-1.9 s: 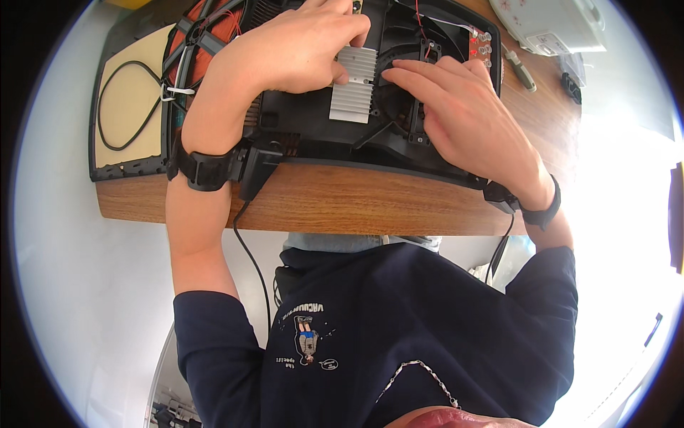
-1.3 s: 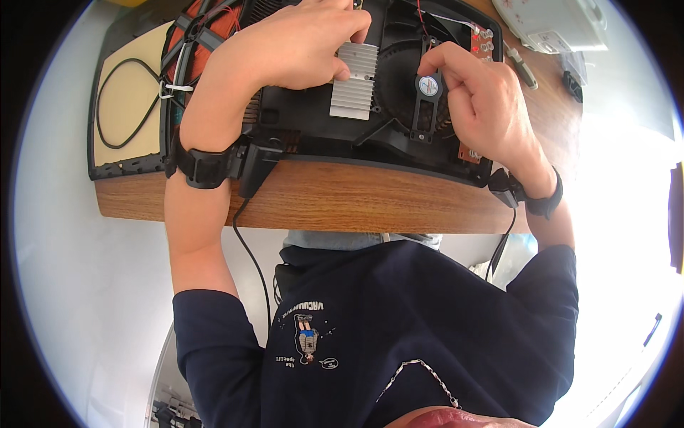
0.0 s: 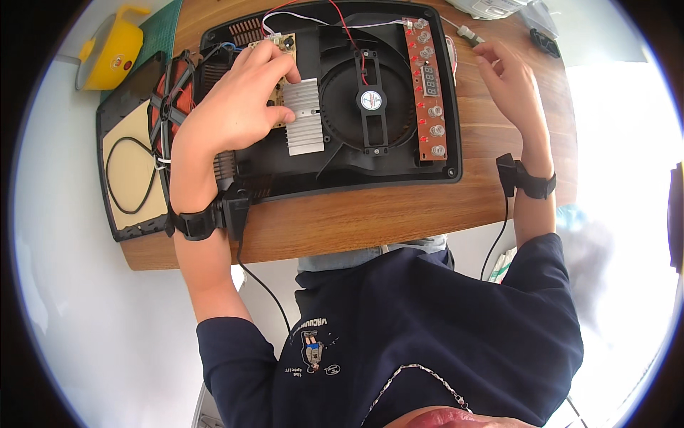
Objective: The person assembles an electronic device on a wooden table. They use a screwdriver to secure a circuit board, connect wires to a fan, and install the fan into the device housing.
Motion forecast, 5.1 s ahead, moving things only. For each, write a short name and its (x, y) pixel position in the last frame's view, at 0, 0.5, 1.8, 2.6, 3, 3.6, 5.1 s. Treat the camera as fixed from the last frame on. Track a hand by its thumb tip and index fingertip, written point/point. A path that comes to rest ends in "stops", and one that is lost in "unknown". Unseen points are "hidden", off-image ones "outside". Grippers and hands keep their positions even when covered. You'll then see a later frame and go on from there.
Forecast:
round copper induction coil with black frame: (171, 102) (171, 102) (171, 102) (171, 102) (177, 98) (141, 83) (327, 26)
screwdriver with red, white and black handle: (453, 60) (453, 60) (541, 23) (545, 12) (536, 15) (558, 34) (539, 81)
left hand: (286, 114)/(289, 80) (282, 113)/(288, 79) (263, 89)/(265, 61) (211, 138)/(182, 88) (213, 105)/(187, 72) (129, 96)/(122, 71) outside
right hand: (481, 61)/(478, 50) (449, 65)/(453, 34) outside (549, 4)/outside outside outside (448, 17)/outside

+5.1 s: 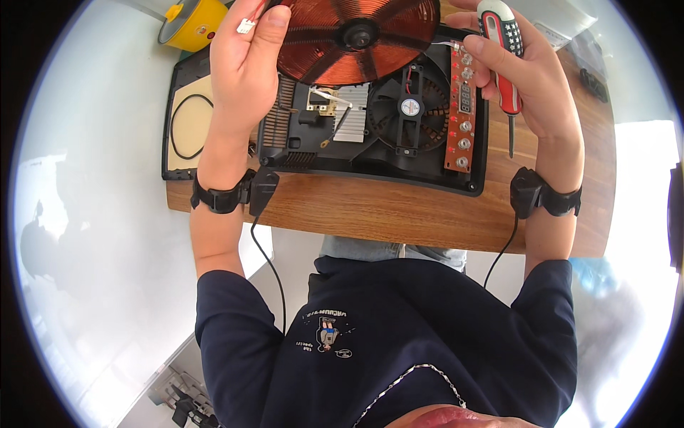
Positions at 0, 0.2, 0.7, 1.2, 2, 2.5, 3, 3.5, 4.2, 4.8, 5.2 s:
round copper induction coil with black frame: (358, 34) (364, 44) (399, 59) (416, 42) (407, 30) (402, 17) (396, 19) (376, 36) (294, 39) (304, 79) (305, 88)
screwdriver with red, white and black handle: (506, 73) (504, 70) (517, 69) (535, 66) (544, 58) (546, 40) (542, 39) (513, 47) (431, 25) (420, 66) (414, 83)
left hand: (283, 3)/outside (288, 6)/outside (319, 5)/outside (328, 15)/outside (316, 43)/(324, 19) (325, 52)/(331, 31) (320, 56)/(330, 43) (321, 75)/(332, 59) (269, 71)/(287, 49) (289, 103)/(306, 86) (294, 111)/(315, 93)
right hand: (471, 34)/(461, 1) (470, 37)/(466, 10) (477, 36)/(482, 4) (499, 26)/outside (518, 31)/outside (495, 13)/outside (509, 26)/outside (484, 42)/(465, 1) (414, 41)/(382, 15) (410, 79)/(386, 49) (412, 92)/(382, 60)

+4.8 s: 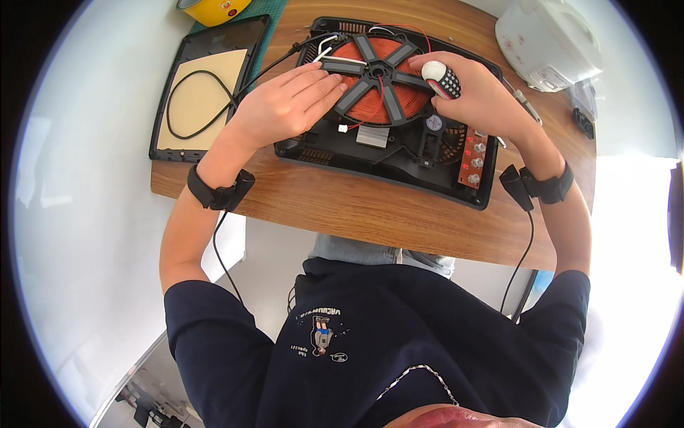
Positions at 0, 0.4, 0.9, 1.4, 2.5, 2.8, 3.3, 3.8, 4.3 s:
round copper induction coil with black frame: (378, 75) (376, 84) (376, 84) (377, 84) (375, 84) (377, 84) (378, 72) (386, 64) (392, 64)
screwdriver with red, white and black handle: (448, 87) (438, 101) (436, 99) (447, 87) (451, 87) (454, 86) (479, 87) (498, 90) (519, 89)
left hand: (315, 96)/(338, 82) (316, 105)/(342, 92) (316, 106)/(342, 92) (306, 99)/(326, 87) (316, 92)/(359, 71) (327, 92)/(363, 71) (322, 80)/(362, 56) (323, 70)/(359, 56) (343, 78)/(377, 58)
right hand: (437, 97)/(420, 64) (435, 109)/(413, 74) (437, 105)/(410, 73) (441, 88)/(424, 60) (433, 95)/(428, 65) (431, 96)/(425, 69) (447, 77)/(439, 54) (467, 73)/(458, 46) (486, 68)/(473, 30)

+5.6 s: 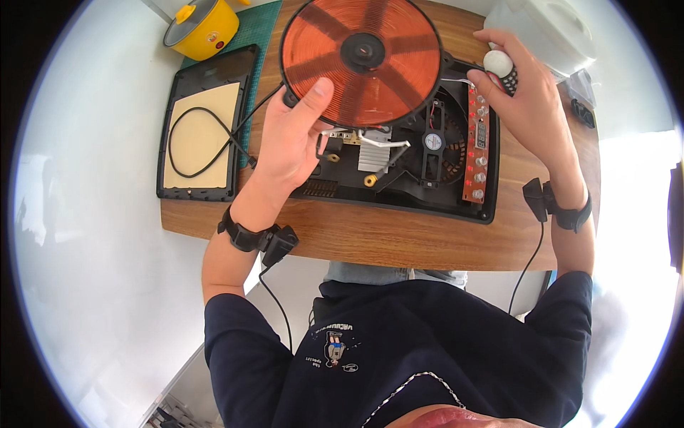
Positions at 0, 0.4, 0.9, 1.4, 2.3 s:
round copper induction coil with black frame: (362, 53) (334, 51) (341, 58) (325, 58) (328, 60)
screwdriver with red, white and black handle: (503, 75) (528, 128) (513, 132) (515, 128) (511, 136)
left hand: (321, 80)/(337, 65) (292, 73)/(313, 62) (306, 77)/(325, 66) (292, 79)/(308, 65) (298, 86)/(314, 70)
right hand: (483, 73)/(481, 39) (511, 107)/(519, 86) (507, 127)/(512, 105) (511, 124)/(515, 106) (517, 115)/(521, 94)

